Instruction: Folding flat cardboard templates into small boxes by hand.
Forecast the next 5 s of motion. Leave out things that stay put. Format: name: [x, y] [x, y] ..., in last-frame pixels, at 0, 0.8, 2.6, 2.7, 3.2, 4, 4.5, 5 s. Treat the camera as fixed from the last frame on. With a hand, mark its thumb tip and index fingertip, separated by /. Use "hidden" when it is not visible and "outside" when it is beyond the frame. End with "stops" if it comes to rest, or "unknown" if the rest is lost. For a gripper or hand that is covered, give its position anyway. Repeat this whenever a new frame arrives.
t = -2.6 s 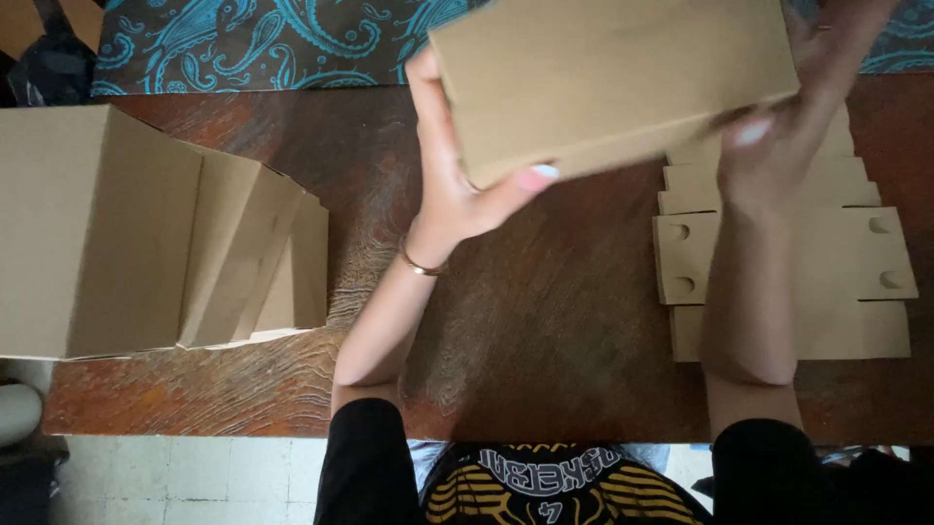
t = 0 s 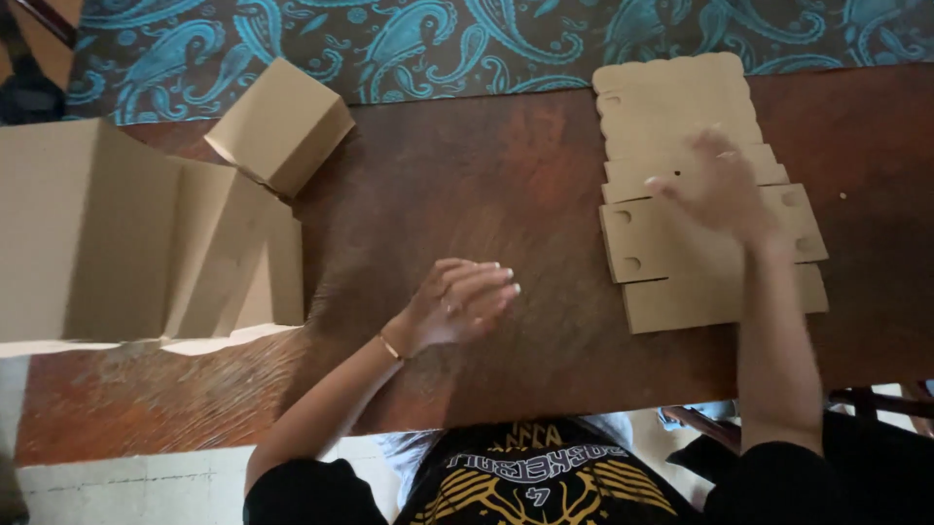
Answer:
scalloped cardboard box template: [700, 190] [693, 187] [616, 169] [569, 165] [495, 186] [468, 195] stops
left hand: [507, 303]/[514, 288] [493, 297]/[503, 268] [474, 111]/[384, 95] [464, 97]/[356, 69] [527, 280]/[512, 201] [500, 326]/[502, 281] [442, 271]/[436, 249] [454, 284]/[456, 248]
right hand: [652, 184]/[677, 133] [597, 205]/[632, 162] unknown

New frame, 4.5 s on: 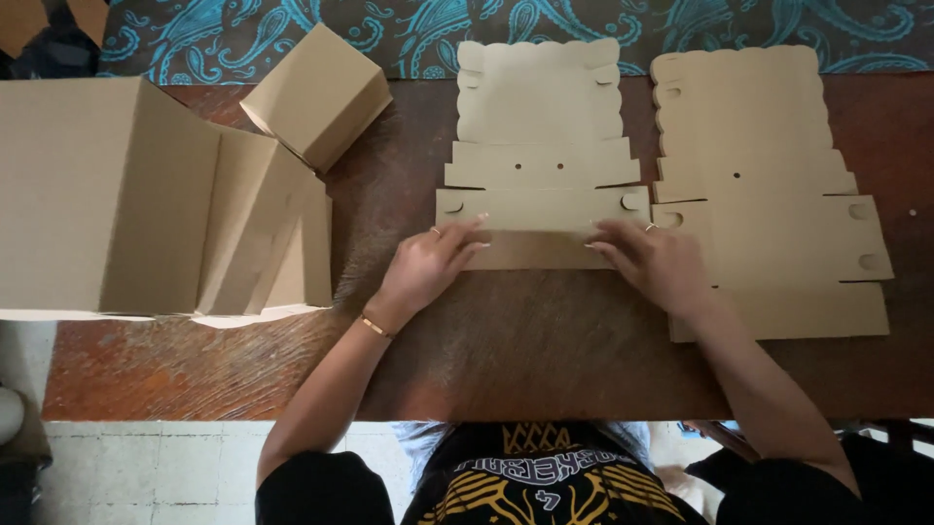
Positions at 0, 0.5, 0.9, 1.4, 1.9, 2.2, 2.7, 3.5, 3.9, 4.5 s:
scalloped cardboard box template: [541, 172] [540, 168] [542, 168] [549, 184] [545, 212] [542, 214] [539, 206] [539, 197] [547, 208] [551, 204]
left hand: [484, 249]/[480, 226] [492, 265]/[499, 229] [495, 278]/[479, 221] [470, 239]/[472, 227] [472, 230]/[439, 175] [487, 260]/[502, 218] [495, 262]/[457, 188] [485, 254]/[451, 199] [491, 267]/[470, 186] [487, 262]/[447, 173]
right hand: [598, 254]/[598, 236] [575, 264]/[567, 238] [621, 252]/[616, 229] [674, 221]/[664, 181] [610, 224]/[645, 177] [577, 251]/[580, 205] [594, 233]/[639, 153] [614, 240]/[618, 210] [623, 241]/[640, 173] [661, 219]/[698, 145]

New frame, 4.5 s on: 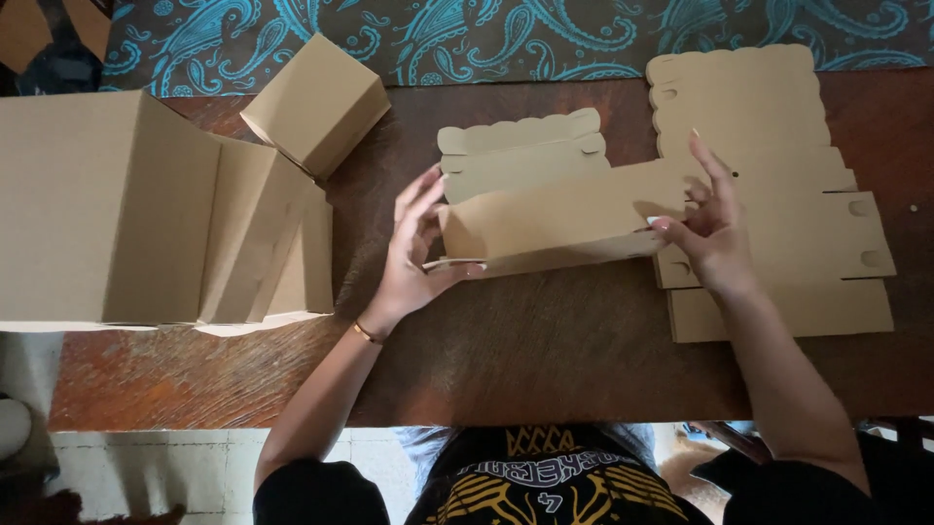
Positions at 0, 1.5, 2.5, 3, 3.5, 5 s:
scalloped cardboard box template: [547, 209] [570, 213] [526, 230] [520, 208] [590, 266] [537, 318]
left hand: [485, 268]/[444, 180] [484, 264]/[491, 253] [501, 314]/[503, 230] [491, 265]/[489, 241] [443, 272]/[438, 187] [487, 260]/[451, 193]
right hand: [658, 222]/[692, 147] [665, 188]/[693, 204] [571, 313]/[561, 240] [578, 280]/[572, 240] [686, 200]/[688, 202] [589, 243]/[620, 176]

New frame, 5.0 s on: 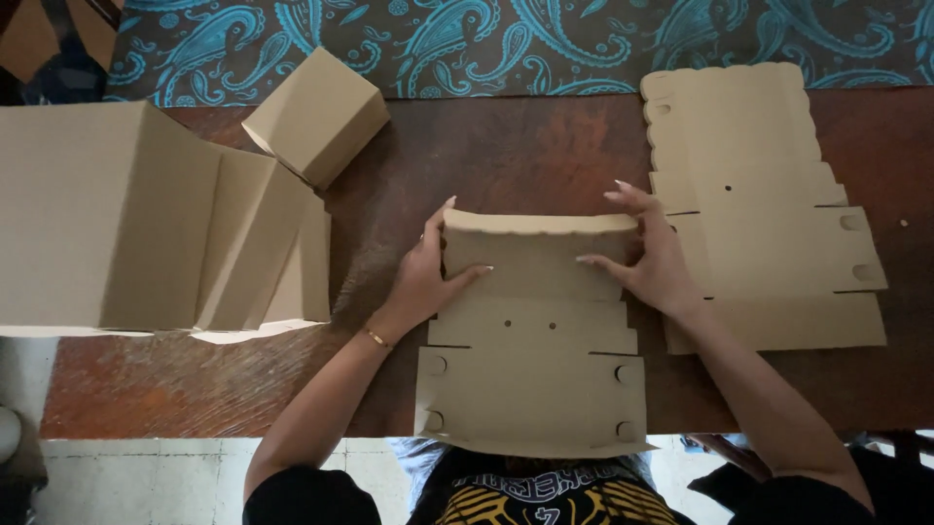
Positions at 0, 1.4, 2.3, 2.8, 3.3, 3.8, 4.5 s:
scalloped cardboard box template: [533, 328] [530, 327] [515, 340] [512, 342] [515, 332] [515, 324] [540, 177]
left hand: [484, 270]/[448, 204] [458, 244]/[461, 218] [449, 229]/[449, 191] [443, 223]/[445, 190] [444, 220]/[451, 222] [429, 213]/[443, 195] [386, 113]/[396, 24]
right hand: [584, 254]/[614, 189] [608, 237]/[623, 206] [596, 238]/[587, 226] [596, 238]/[597, 217] [603, 232]/[608, 216] [607, 232]/[595, 208] [698, 89]/[666, 56]

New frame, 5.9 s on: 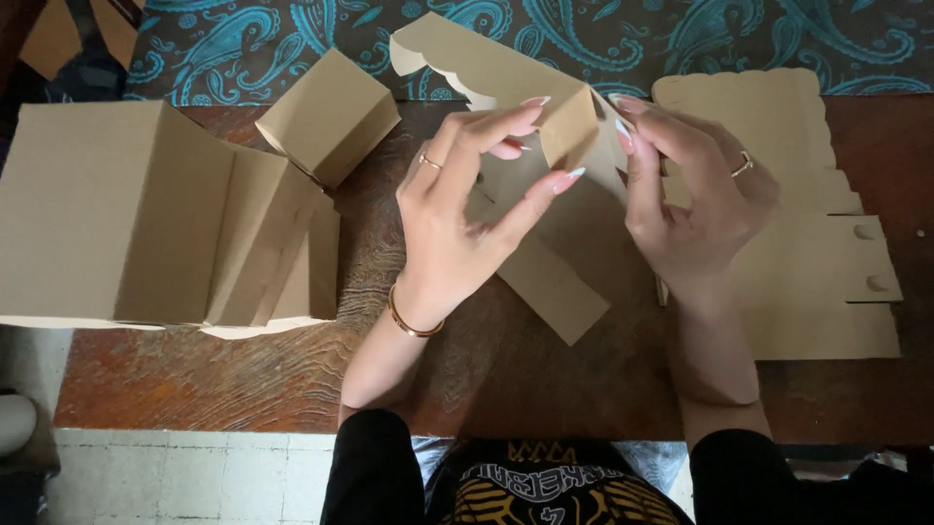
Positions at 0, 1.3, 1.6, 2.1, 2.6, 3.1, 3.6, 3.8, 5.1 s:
scalloped cardboard box template: [547, 182] [568, 188] [554, 191] [550, 207] [597, 213] [571, 171] [559, 158] [587, 145] [578, 157]
left hand: [571, 167]/[534, 115] [431, 154]/[451, 144] [417, 114]/[428, 151] [437, 119]/[434, 160] [514, 172]/[516, 166] [473, 116]/[451, 154] [417, 93]/[430, 107] [454, 140]/[481, 133] [498, 106]/[506, 41]
right hand: [644, 116]/[640, 116] [718, 77]/[741, 68] [715, 102]/[695, 57] [708, 183]/[671, 148] [779, 80]/[766, 113] [780, 108]/[735, 125] [610, 139]/[616, 162] [671, 92]/[726, 149] [666, 100]/[658, 22]

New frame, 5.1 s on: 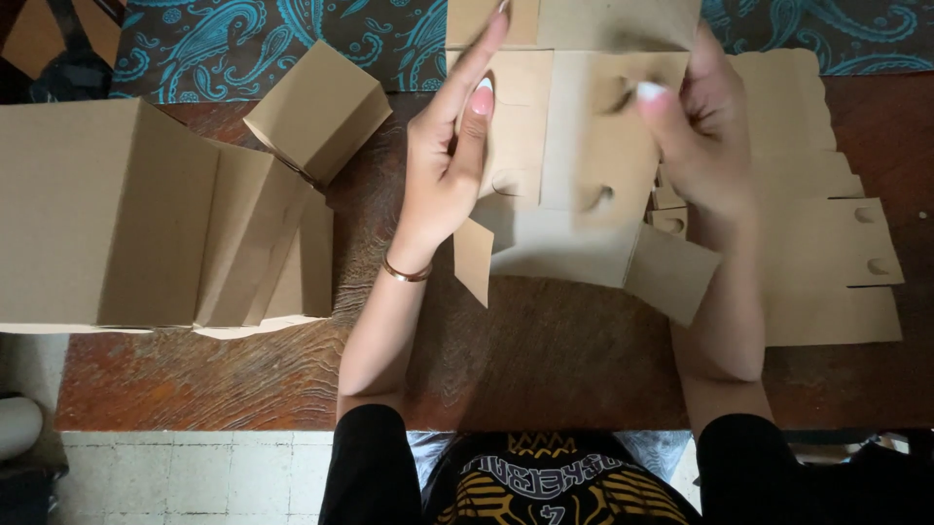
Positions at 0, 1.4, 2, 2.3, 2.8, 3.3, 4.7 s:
scalloped cardboard box template: [569, 146] [579, 89] [589, 88] [574, 91] [562, 69] [548, 108] [528, 139]
left hand: [486, 95]/[492, 26] [506, 132]/[479, 29] [566, 209]/[531, 109] [536, 198]/[503, 110] [473, 107]/[408, 54] [497, 129]/[439, 21] [474, 126]/[464, 95]
right hand: [658, 84]/[649, 3] [691, 44]/outside [702, 42]/outside [681, 76]/[669, 78] [640, 96]/[655, 88] [595, 155]/outside [618, 125]/[582, 88]

